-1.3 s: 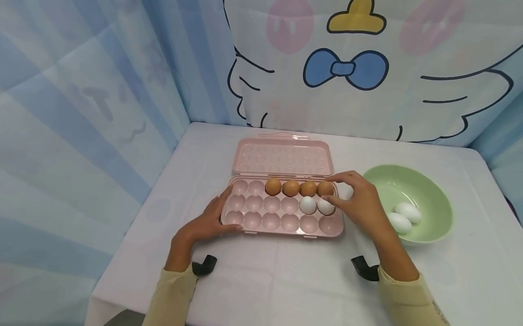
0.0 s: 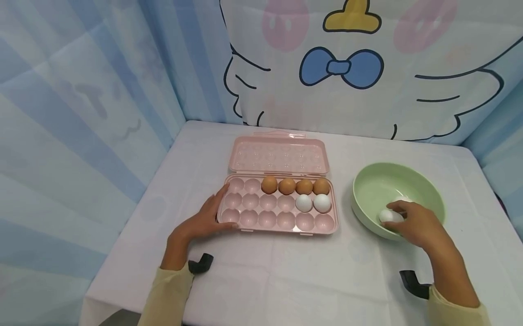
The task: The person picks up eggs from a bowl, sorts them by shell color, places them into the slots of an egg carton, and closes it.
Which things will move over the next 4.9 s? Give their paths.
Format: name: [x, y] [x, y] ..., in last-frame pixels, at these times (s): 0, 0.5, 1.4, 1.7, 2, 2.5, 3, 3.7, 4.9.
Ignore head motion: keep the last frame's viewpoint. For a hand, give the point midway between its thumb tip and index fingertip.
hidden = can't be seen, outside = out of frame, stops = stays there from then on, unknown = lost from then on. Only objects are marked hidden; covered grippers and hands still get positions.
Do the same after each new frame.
white egg: [391, 216] [386, 217] [371, 192] [342, 187] [318, 187] [293, 191] [288, 197] [287, 202] [287, 202]
right hand: [386, 215] [383, 215] [364, 189] [338, 185] [315, 184] [291, 190] [285, 198] [286, 200] [304, 182]

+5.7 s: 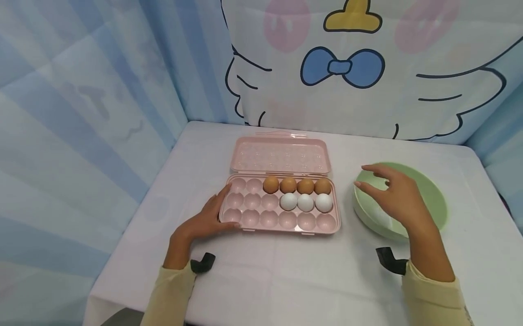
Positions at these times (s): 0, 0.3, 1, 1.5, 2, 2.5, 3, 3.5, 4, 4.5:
white egg: hidden hidden [395, 213] [394, 210] [379, 192] [337, 188] [311, 187] [291, 188] [276, 192] [271, 197]
right hand: [359, 175] [379, 192] [390, 211] [388, 208] [370, 189] [333, 186] [308, 187] [288, 188] [273, 193] [267, 197]

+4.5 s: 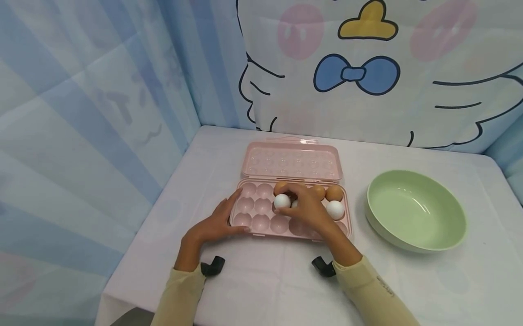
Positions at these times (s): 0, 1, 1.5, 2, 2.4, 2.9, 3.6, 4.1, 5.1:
pink egg carton lid: [292, 162] [292, 162] [292, 162] [292, 162] [292, 162] [294, 162] [293, 161] [295, 152] [297, 193]
left hand: [248, 207] [248, 207] [248, 207] [248, 201] [251, 163] [257, 152] [253, 156] [248, 148] [245, 181]
right hand: [278, 202] [278, 204] [278, 203] [285, 191] [326, 140] [333, 154] [339, 161] [343, 154] [364, 199]

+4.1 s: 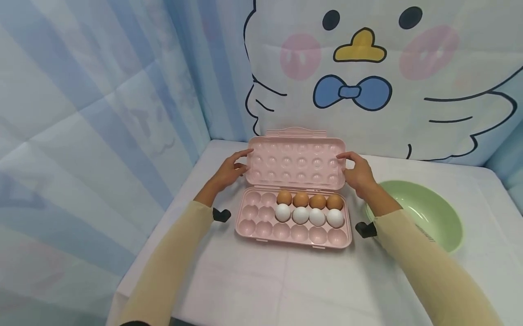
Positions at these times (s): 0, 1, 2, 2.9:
pink egg carton lid: [296, 162] [296, 199] [292, 212] [291, 213]
left hand: [253, 159] [249, 188] [268, 225] [271, 224]
right hand: [341, 164] [358, 205] [320, 230] [321, 229]

